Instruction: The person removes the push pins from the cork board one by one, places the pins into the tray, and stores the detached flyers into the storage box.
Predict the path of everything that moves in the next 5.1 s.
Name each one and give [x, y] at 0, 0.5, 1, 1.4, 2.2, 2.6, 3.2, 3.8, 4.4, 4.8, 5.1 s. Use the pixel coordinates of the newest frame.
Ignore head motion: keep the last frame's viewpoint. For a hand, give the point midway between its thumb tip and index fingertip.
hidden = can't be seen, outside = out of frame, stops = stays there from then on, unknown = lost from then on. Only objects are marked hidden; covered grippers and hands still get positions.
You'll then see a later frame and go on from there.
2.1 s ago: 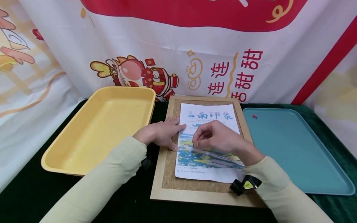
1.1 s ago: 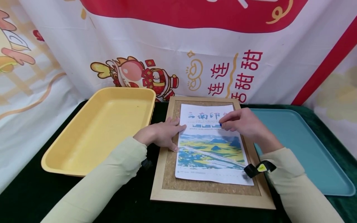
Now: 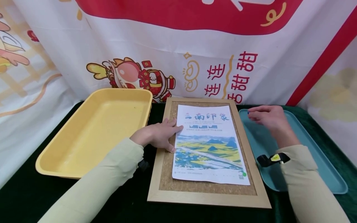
blue push pin: [248, 113] [251, 118] [253, 122] stops
right hand: [245, 110] [251, 115] [252, 118] [252, 119] [252, 120] [252, 120] [252, 120] [245, 128] [242, 152] [240, 162] [241, 167]

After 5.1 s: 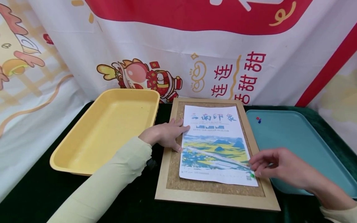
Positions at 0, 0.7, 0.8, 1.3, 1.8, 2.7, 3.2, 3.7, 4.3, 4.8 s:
green push pin: [252, 175] [252, 175] [252, 175] [252, 174] [251, 175] hidden hidden hidden [248, 158] [254, 140]
right hand: [248, 167] [247, 173] [247, 173] [248, 175] [248, 175] [248, 175] [250, 177] [249, 172] [244, 157] [249, 139]

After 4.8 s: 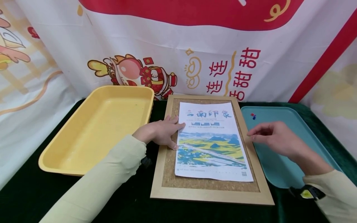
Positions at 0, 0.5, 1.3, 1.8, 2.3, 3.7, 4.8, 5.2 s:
green push pin: [249, 136] [253, 125] [257, 119] [257, 120] [257, 122] [258, 122] hidden hidden
right hand: [244, 136] [249, 122] [255, 116] [255, 117] [256, 117] [256, 118] [232, 106] [230, 112]

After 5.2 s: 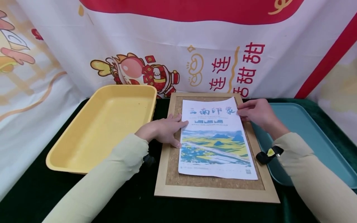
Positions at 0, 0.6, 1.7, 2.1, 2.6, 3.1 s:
landscape picture flyer: [214, 138] [216, 124] [191, 104] [164, 104] [130, 111] [116, 123]
right hand: [233, 109] [239, 104] [221, 87] [195, 88] [163, 93] [148, 99]

